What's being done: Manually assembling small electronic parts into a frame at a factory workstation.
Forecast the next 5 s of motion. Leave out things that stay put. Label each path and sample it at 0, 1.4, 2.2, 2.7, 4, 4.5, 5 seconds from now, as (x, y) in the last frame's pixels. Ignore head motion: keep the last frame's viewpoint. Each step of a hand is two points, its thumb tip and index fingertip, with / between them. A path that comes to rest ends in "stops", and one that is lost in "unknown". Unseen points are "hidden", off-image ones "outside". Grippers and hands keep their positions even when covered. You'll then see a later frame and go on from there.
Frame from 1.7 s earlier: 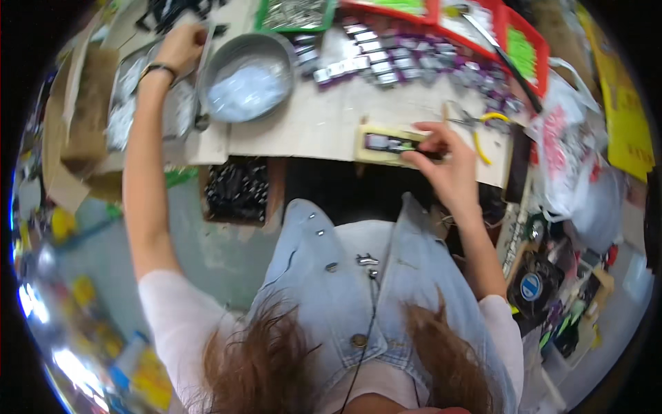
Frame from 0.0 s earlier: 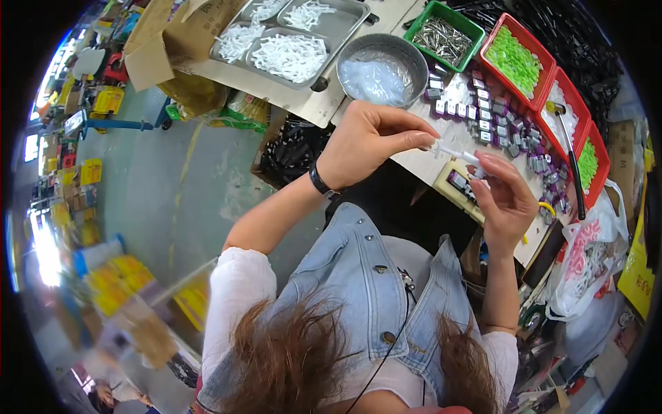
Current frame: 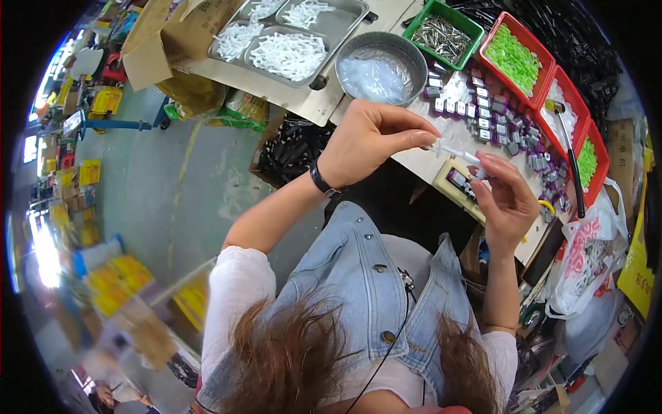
small mallet with yellow and black head: (570, 151) (570, 151) (570, 151) (570, 151) (526, 218) (520, 253) (512, 246)
white plastic rod: (451, 151) (490, 201) (493, 201) hidden hidden hidden hidden
black plastic cover shell: hidden hidden (580, 72) (501, 203) (480, 196) stops
left hand: (429, 139)/(433, 136) (467, 204)/(478, 198) (476, 197)/(497, 184) (478, 196)/(502, 186) (466, 194)/(474, 185) (451, 202)/(479, 184) (450, 203)/(471, 176)
right hand: (470, 184)/(483, 159) (484, 223)/(492, 211) (579, 72)/(577, 62) (522, 179)/(508, 175) (515, 249)/(509, 243) (514, 276)/(511, 276) (492, 262)/(499, 266)

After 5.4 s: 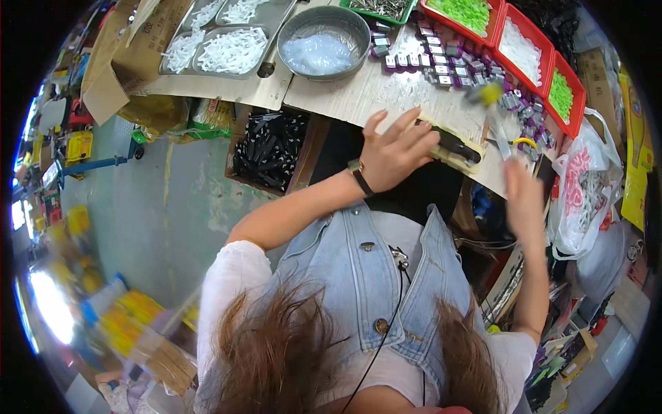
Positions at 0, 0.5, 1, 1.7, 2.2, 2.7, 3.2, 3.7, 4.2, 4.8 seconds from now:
small mallet with yellow and black head: (501, 135) (534, 71) (540, 80) stops
yellow-handled pliers: (520, 143) (520, 143) (462, 132) (351, 126) (488, 110) (516, 154) (529, 162) stops
black plastic frame with motor and gears: (451, 147) (451, 147) (392, 99) (337, 160) (226, 112) hidden hidden hidden hidden hidden
black plastic cover shell: (453, 144) (422, 127) (390, 96) (332, 161) (220, 111) hidden hidden hidden hidden hidden
black plastic frame: hidden hidden hidden hidden hidden hidden (412, 34) (457, 147) (445, 140) (445, 140)
small silver and purple motor: hidden hidden hidden hidden hidden hidden (479, 97) (488, 128) (488, 129) (421, 127)
left hand: (427, 156)/(436, 132) (481, 165)/(484, 153) (384, 94)/(402, 105) (335, 131)/(350, 139) (230, 81)/(217, 74) outside (434, 51)/(440, 29) (426, 151)/(452, 145) (421, 86)/(430, 73) outside
right hand: (507, 160)/(509, 161) (535, 98)/(541, 85) (508, 130)/(505, 118) (379, 126)/(378, 119) (484, 121)/(489, 111) (504, 163)/(516, 150) (481, 107)/(481, 91) (493, 135)/(497, 126) (491, 137)/(495, 128) (427, 138)/(428, 124)

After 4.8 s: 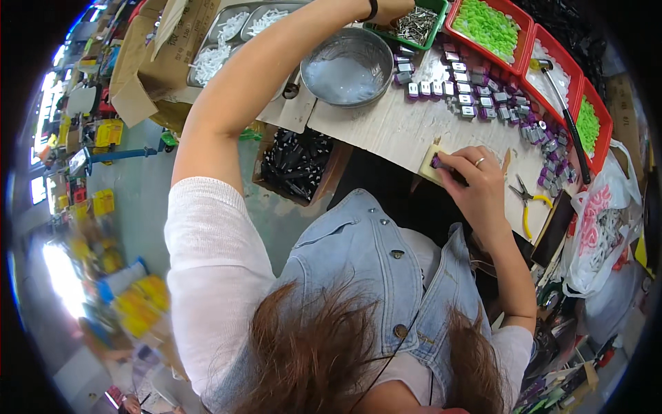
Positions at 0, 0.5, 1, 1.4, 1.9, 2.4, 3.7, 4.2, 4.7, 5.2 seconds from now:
small green plastic gear: hidden hidden (491, 45) (508, 129) (491, 177) (460, 177) (454, 171) stops
small metal pins: hidden hidden (412, 14) (465, 85) (482, 184) (454, 178) (449, 164) (468, 182) (456, 175) (457, 190)
small white plastic gear: hidden hidden hidden hidden hidden hidden hidden (540, 80) (504, 119) (459, 186)
left hand: (387, 18)/(384, 14) (410, 19)/(411, 18) (411, 15)/(410, 13) (462, 82)/(461, 79) (477, 186)/(475, 182) (441, 189)/(447, 182) (433, 172)/(448, 158) (460, 173)/(463, 166) (449, 174)/(452, 168) (450, 192)/(454, 186)
right hand: (445, 171)/(446, 158) (492, 24)/(491, 15) (503, 43)/(502, 43) (507, 133)/(510, 128) (488, 178)/(494, 172) (468, 183)/(471, 176) (543, 80)/(543, 77) (542, 82)/(544, 76) (519, 117)/(516, 112) (465, 191)/(470, 183)

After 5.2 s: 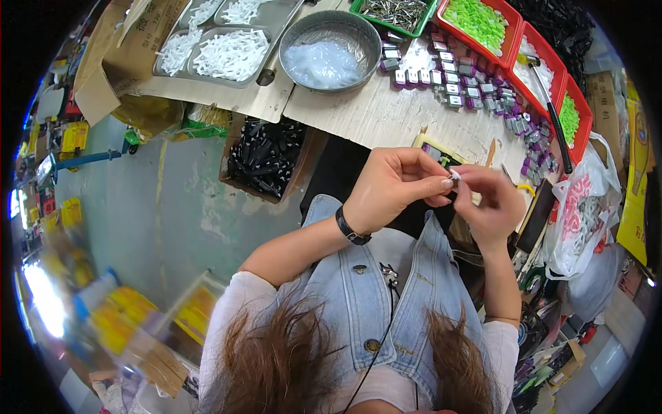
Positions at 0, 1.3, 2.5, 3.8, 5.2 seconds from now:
small metal pins: (451, 180) (445, 172) (436, 183) (452, 209) hidden
small green plastic gear: hidden hidden (563, 119) (456, 207) (456, 169)
left hand: (444, 182)/(446, 176) (433, 180)/(441, 175) (428, 186)/(433, 179) (442, 213)/(458, 199) (245, 43)/(251, 30)
right hand: (457, 182)/(463, 173) (454, 176)/(457, 168) (563, 116)/(565, 115) (456, 215)/(458, 205) (456, 176)/(466, 175)

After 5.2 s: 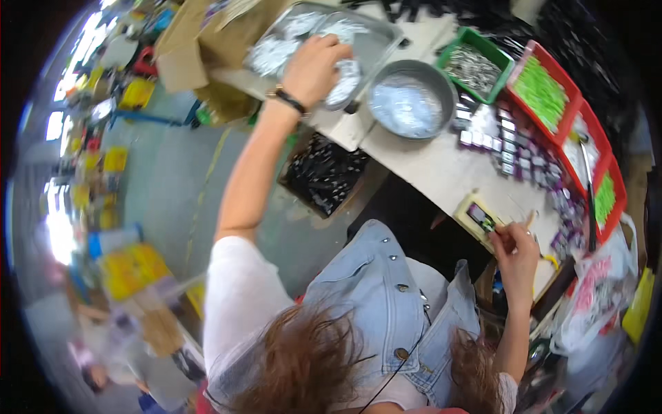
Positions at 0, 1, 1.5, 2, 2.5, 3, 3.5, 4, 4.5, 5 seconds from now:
white plastic rod: hidden (386, 113) (427, 123) (479, 222) (497, 237) (514, 244) (518, 231) (517, 232) (517, 232) hidden
black plastic cover shell: hidden hidden hidden hidden hidden hidden hidden (622, 127) (563, 182) (493, 230)
left hand: (337, 68)/(344, 58) (381, 111)/(382, 103) (423, 119)/(420, 112) (460, 203)/(464, 196) (477, 223)/(478, 212) (486, 232)/(499, 227) (480, 243)/(492, 234) (490, 243)/(489, 239) (534, 199)/(564, 181) (473, 223)/(490, 213)
right hand: (493, 235)/(502, 236) (610, 278)/(612, 276) (616, 293)/(617, 293) (497, 233)/(506, 221) (514, 250)/(519, 239) (510, 249)/(513, 239) (500, 255)/(510, 245) (621, 137)/(622, 119) (552, 186)/(561, 162) (491, 240)/(503, 222)

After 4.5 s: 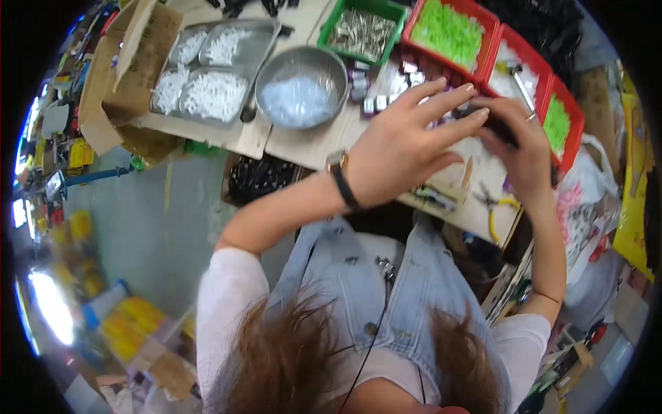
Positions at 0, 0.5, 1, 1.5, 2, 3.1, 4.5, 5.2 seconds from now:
small mallet with yellow and black head: (529, 101) (529, 101) (529, 101) (532, 107) (498, 239) (535, 107) (490, 131) (490, 131)
yellow-handled pliers: (493, 205) (493, 205) (493, 205) (493, 205) (493, 205) (493, 205) (383, 167) (314, 190)
black plastic frame: (426, 194) (426, 194) (426, 194) (426, 194) (426, 194) (426, 194) (332, 180) (288, 240)
black plastic cover shell: (490, 121) (427, 192) (423, 192) (437, 195) (438, 192) (408, 173) (321, 183) (278, 246)
left hand: (455, 151)/(484, 122) (402, 192)/(417, 177) (399, 191)/(414, 176) (414, 208)/(437, 176) (414, 184)/(437, 170) (446, 220)/(467, 204) (333, 183)/(327, 166) (275, 211)/(293, 216)
right hand: (479, 129)/(482, 100) (429, 202)/(436, 181) (426, 201)/(433, 182) (541, 144)/(551, 131) (476, 253)/(482, 249) (534, 121)/(542, 119) (377, 174)/(381, 170) (312, 193)/(313, 189)

